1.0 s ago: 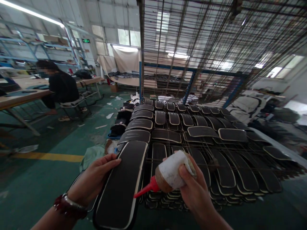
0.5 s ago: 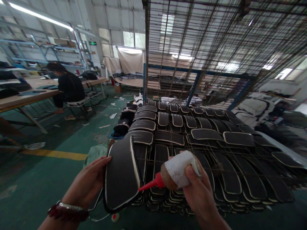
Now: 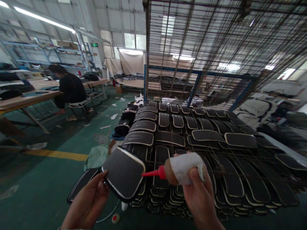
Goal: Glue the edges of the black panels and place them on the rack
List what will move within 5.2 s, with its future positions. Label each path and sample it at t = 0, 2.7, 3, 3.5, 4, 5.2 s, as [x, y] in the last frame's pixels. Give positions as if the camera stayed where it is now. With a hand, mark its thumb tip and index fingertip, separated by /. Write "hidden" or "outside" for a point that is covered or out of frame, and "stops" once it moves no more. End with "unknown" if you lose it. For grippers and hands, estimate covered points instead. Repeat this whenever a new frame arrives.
glue bottle with red nozzle: [181, 169] [155, 179] [187, 148] [191, 152] [188, 153] [172, 189]
black panel with pale edging: [124, 172] [123, 182] [122, 188] [127, 185] [129, 182] [118, 196]
left hand: [107, 174]/[108, 170] [117, 192]/[127, 172] [109, 196]/[122, 178] [113, 192]/[122, 178] [115, 193]/[126, 179] [118, 182]/[125, 167]
right hand: [195, 166]/[193, 155] [158, 164]/[150, 165] [201, 140]/[194, 135] [202, 145]/[198, 138] [200, 148]/[197, 143] [186, 184]/[182, 165]

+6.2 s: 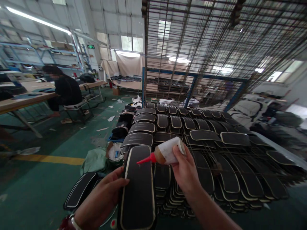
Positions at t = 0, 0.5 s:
glue bottle with red nozzle: [167, 152] [171, 160]
right hand: [176, 145]/[176, 142] [180, 157]/[180, 144]

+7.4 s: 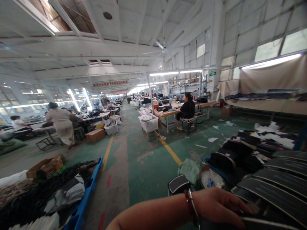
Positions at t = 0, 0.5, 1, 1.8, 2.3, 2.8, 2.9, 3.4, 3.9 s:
black panel with pale edging: [257, 224] outside outside outside outside outside outside outside outside
left hand: outside/[258, 223] [256, 227]/[269, 224] [260, 224]/[266, 223] outside outside/[285, 224] outside/[297, 225] outside/[297, 226] outside/[286, 225] outside/[280, 216]

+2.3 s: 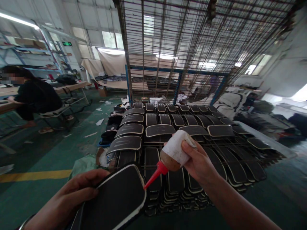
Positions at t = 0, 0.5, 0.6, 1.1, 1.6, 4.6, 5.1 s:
glue bottle with red nozzle: [175, 152] [176, 145] [176, 144] [170, 155] [160, 170] [176, 139] [137, 184]
black panel with pale edging: [114, 200] [118, 187] [118, 187] [116, 194] [110, 203] [85, 182] [101, 180]
left hand: [101, 188]/[108, 176] [109, 185]/[111, 171] [109, 186]/[110, 172] [110, 187]/[111, 173] [109, 181]/[109, 170] [77, 202]/[70, 197] unknown
right hand: [182, 142]/[178, 138] [185, 137]/[182, 136] [184, 137]/[182, 136] [178, 147]/[177, 144] [170, 161]/[168, 152] [180, 132]/[179, 131] [148, 171]/[142, 167]

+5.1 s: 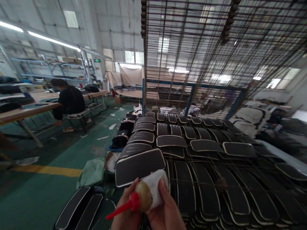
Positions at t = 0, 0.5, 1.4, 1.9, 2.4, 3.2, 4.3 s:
glue bottle with red nozzle: [150, 192] [162, 184] [183, 157] [184, 160] [183, 165] [179, 174] [176, 206]
black panel with pale edging: [117, 181] [135, 181] [125, 203] [124, 200] [124, 202] [123, 206] [119, 204]
right hand: [161, 180]/[155, 176] [168, 168]/[158, 168] [193, 149]/[188, 144] [193, 154]/[190, 151] [194, 159]/[191, 156] [189, 167]/[188, 164] [190, 208]/[185, 178]

